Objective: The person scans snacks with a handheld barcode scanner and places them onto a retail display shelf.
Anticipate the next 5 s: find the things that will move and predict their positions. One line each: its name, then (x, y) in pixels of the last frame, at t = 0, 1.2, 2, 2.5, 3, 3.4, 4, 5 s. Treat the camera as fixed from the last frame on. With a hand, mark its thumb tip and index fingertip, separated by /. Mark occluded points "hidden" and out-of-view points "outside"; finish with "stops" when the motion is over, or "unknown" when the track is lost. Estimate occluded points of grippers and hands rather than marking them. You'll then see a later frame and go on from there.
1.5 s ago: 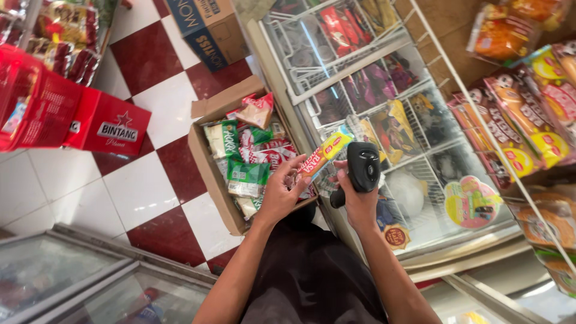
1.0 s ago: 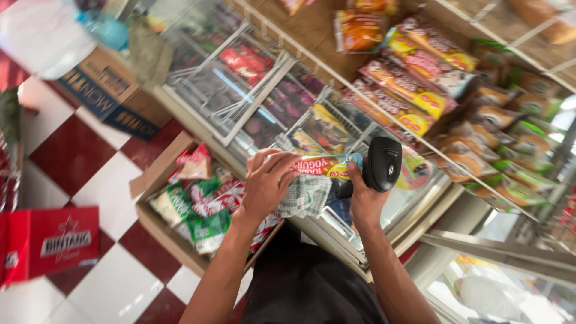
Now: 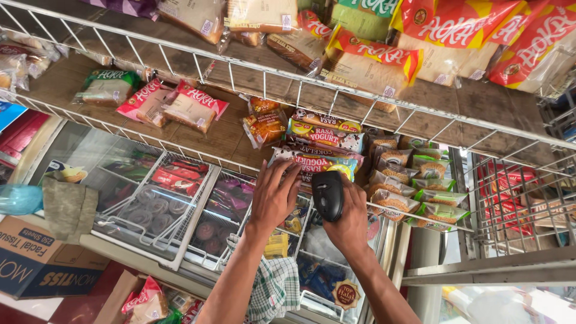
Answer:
black handheld barcode scanner: (328, 194) (286, 283) outside outside outside outside (217, 320) (243, 295)
long Rasa Yogurt snack pack: (312, 165) (316, 190) stops
left hand: (297, 184)/(299, 166) (247, 295)/(248, 291) outside outside outside outside outside outside
right hand: (327, 208)/(337, 179) (270, 296)/(269, 290) outside outside outside outside outside (236, 316)/(235, 301)

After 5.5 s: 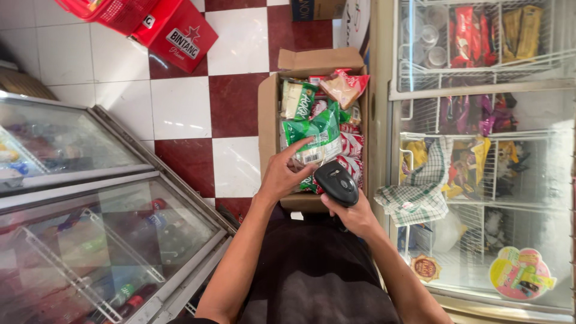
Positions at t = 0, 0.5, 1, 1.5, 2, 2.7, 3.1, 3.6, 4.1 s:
black handheld barcode scanner: (337, 184) (303, 144) (293, 124) (297, 121) (327, 90) (428, 39) outside outside outside
green Aoka bread pack: (313, 138) (287, 122) (282, 111) (286, 119) (306, 95) (404, 36) outside outside outside
left hand: (314, 167)/(312, 137) (271, 128)/(272, 110) (241, 91)/(246, 59) (247, 88)/(260, 90) (299, 48)/(321, 29) outside outside outside outside
right hand: (323, 199)/(325, 196) (286, 151)/(290, 146) (281, 118)/(283, 116) (278, 104)/(292, 106) (306, 72)/(331, 76) (423, 26)/(432, 31) outside outside outside

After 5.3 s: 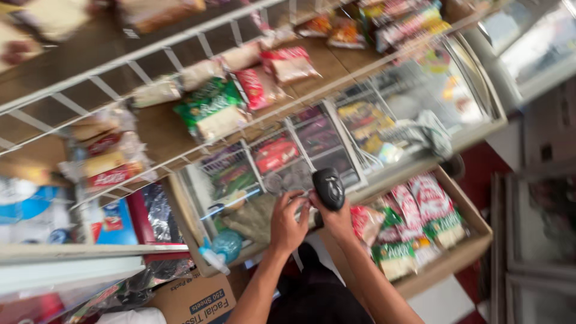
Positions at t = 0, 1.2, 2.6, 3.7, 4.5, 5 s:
black handheld barcode scanner: (328, 189) (433, 279) (436, 255) (373, 228) (332, 216) (322, 207)
red Aoka bread pack: (364, 223) (406, 237) (394, 249) (332, 225) (300, 227) (303, 228)
left hand: (307, 204)/(306, 198) (403, 244)/(404, 236) (384, 264)/(386, 265) (330, 238)/(317, 218) (302, 232)/(296, 217) (295, 227)/(299, 229)
right hand: (313, 197)/(313, 191) (423, 284)/(422, 280) (410, 261)/(418, 248) (347, 238)/(355, 231) (312, 230)/(323, 226) (307, 221)/(317, 209)

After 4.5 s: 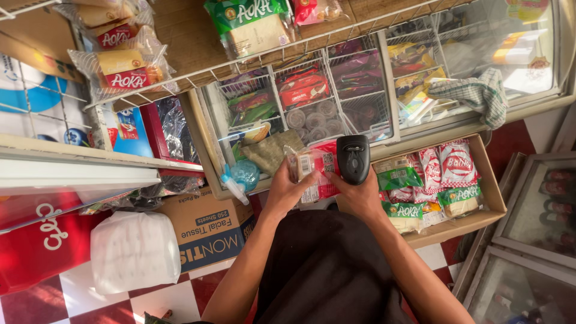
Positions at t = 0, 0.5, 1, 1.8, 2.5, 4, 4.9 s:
black handheld barcode scanner: (353, 159) (345, 151) (327, 165) (372, 122) (358, 48) (320, 30) (443, 250)
red Aoka bread pack: (315, 170) (319, 173) (302, 123) (325, 107) (299, 52) (292, 16) (275, 61)
left hand: (317, 176)/(309, 159) (310, 171)/(313, 172) (276, 136)/(288, 127) (330, 140)/(326, 112) (287, 80)/(284, 64) (295, 58)/(288, 47) (392, 232)/(401, 220)
right hand: (329, 175)/(341, 170) (326, 166)/(339, 152) (312, 179)/(315, 179) (344, 135)/(354, 113) (342, 55)/(341, 51) (308, 49)/(322, 23) (425, 246)/(427, 246)

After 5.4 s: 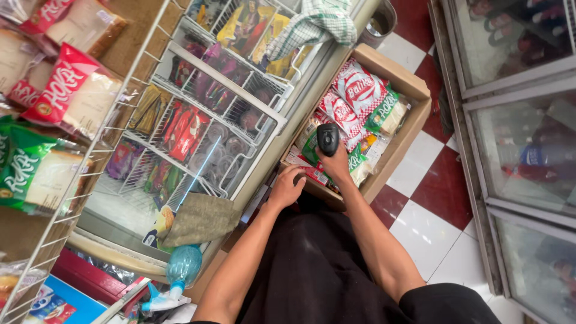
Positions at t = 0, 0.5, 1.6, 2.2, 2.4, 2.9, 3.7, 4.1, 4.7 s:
black handheld barcode scanner: (328, 140) (318, 160) (161, 186) (132, 186) (104, 169) outside outside outside outside
green Aoka bread pack: (311, 140) (245, 198) (63, 281) (33, 273) (13, 270) outside outside outside outside
left hand: (304, 177)/(304, 170) (260, 184)/(227, 167) (89, 261)/(23, 257) (69, 256)/outside (67, 257)/outside outside outside outside outside
right hand: (317, 149)/(326, 140) (303, 175)/(304, 153) (160, 214)/(168, 208) (129, 213)/(120, 197) (93, 189)/(87, 171) outside outside outside outside

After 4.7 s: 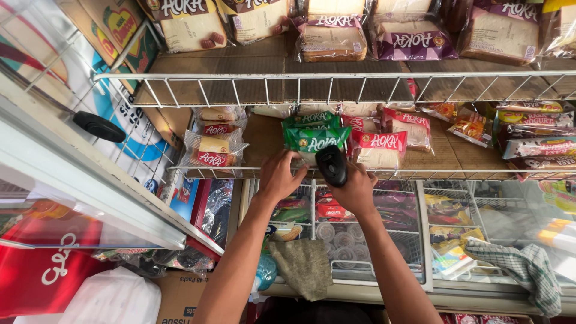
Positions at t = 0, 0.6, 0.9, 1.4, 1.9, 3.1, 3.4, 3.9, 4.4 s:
black handheld barcode scanner: (331, 166) (375, 237) outside outside outside (443, 317) (437, 309) (442, 315) outside
green Aoka bread pack: (315, 144) (342, 189) stops
left hand: (306, 165)/(298, 160) (353, 230)/(356, 224) outside outside outside outside (388, 318)/(382, 286) outside/(388, 292) (368, 321)/(384, 289)
right hand: (327, 180)/(335, 167) (356, 241)/(362, 235) outside outside outside (407, 311)/(420, 306) outside/(416, 306) (421, 322)/(422, 323) outside

